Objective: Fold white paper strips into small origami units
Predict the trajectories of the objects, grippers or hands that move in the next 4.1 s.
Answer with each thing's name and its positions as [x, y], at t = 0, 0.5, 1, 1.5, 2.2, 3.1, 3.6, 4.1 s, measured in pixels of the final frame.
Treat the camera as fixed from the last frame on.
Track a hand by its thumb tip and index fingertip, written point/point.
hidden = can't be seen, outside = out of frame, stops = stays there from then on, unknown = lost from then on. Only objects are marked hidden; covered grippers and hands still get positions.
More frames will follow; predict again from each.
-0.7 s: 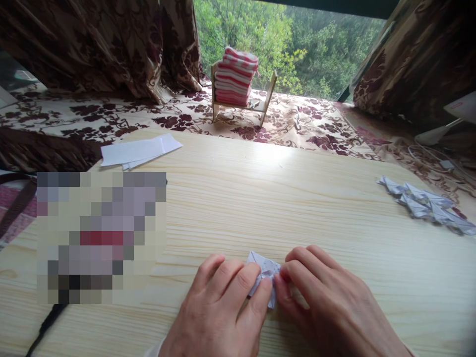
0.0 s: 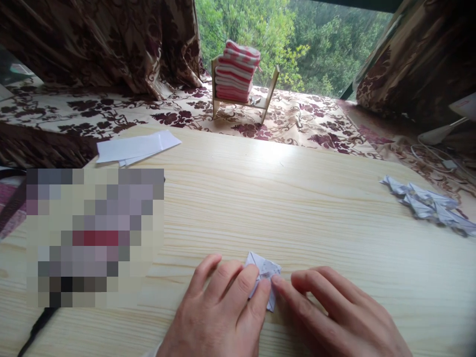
small folded white paper origami unit: [263, 276] [265, 277] [257, 284] stops
left hand: [256, 302]/[272, 284] [268, 330]/[276, 293] [266, 334]/[274, 303] [260, 342]/[275, 308] [249, 340]/[266, 313] [251, 331]/[265, 312] [254, 336]/[265, 312] [260, 342]/[267, 311]
right hand: [299, 310]/[274, 283] [301, 281]/[280, 269] [275, 288]/[270, 287] [279, 299]/[271, 293] [300, 327]/[275, 301] [296, 335]/[271, 306] [301, 337]/[268, 306] outside/[267, 309]

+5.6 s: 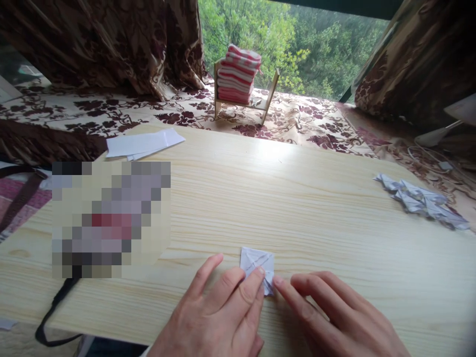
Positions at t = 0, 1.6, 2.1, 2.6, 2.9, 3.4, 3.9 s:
small folded white paper origami unit: [257, 270] [264, 268] [267, 271] [269, 274] [267, 270] stops
left hand: [262, 323]/[271, 289] [253, 269]/[262, 260] unknown

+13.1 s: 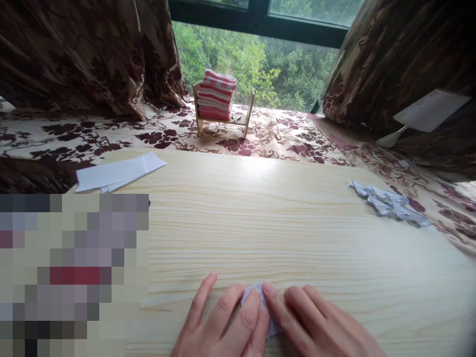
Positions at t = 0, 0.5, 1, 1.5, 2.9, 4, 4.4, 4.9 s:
small folded white paper origami unit: [263, 308] [262, 322] outside [259, 329] [277, 341] outside outside outside
left hand: [253, 336]/[264, 314] outside/[275, 319] outside [247, 353]/[239, 314] [282, 333]/[266, 333] outside outside/[276, 356] outside
right hand: [292, 313]/[264, 290] [282, 320]/[265, 295] [308, 317]/[280, 284] [274, 339]/[271, 300] outside/[282, 323] outside/[274, 341] outside/[282, 334] outside/[281, 356]

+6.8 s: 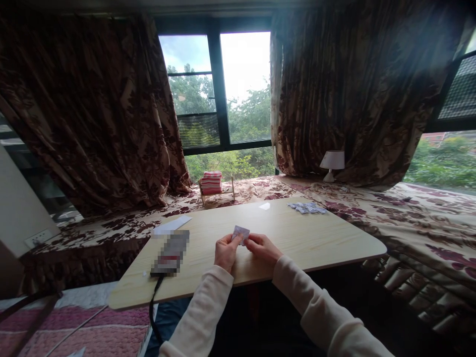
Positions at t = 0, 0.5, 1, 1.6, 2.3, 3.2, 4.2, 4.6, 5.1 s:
small folded white paper origami unit: [241, 235] [244, 231] [244, 233] [245, 243] [248, 243] [247, 247] stops
left hand: [241, 231]/[244, 237] [242, 234]/[243, 238] [243, 233]/[245, 236] [246, 237]/[246, 235] [250, 239]/[250, 242] [249, 243]/[253, 245] [250, 243]/[252, 252] stops
right hand: [243, 240]/[245, 247] [246, 235]/[251, 245] [244, 238]/[244, 245] [246, 237]/[245, 240] [250, 232]/[253, 244] [256, 246]/[251, 239] [255, 245]/[252, 246] stops

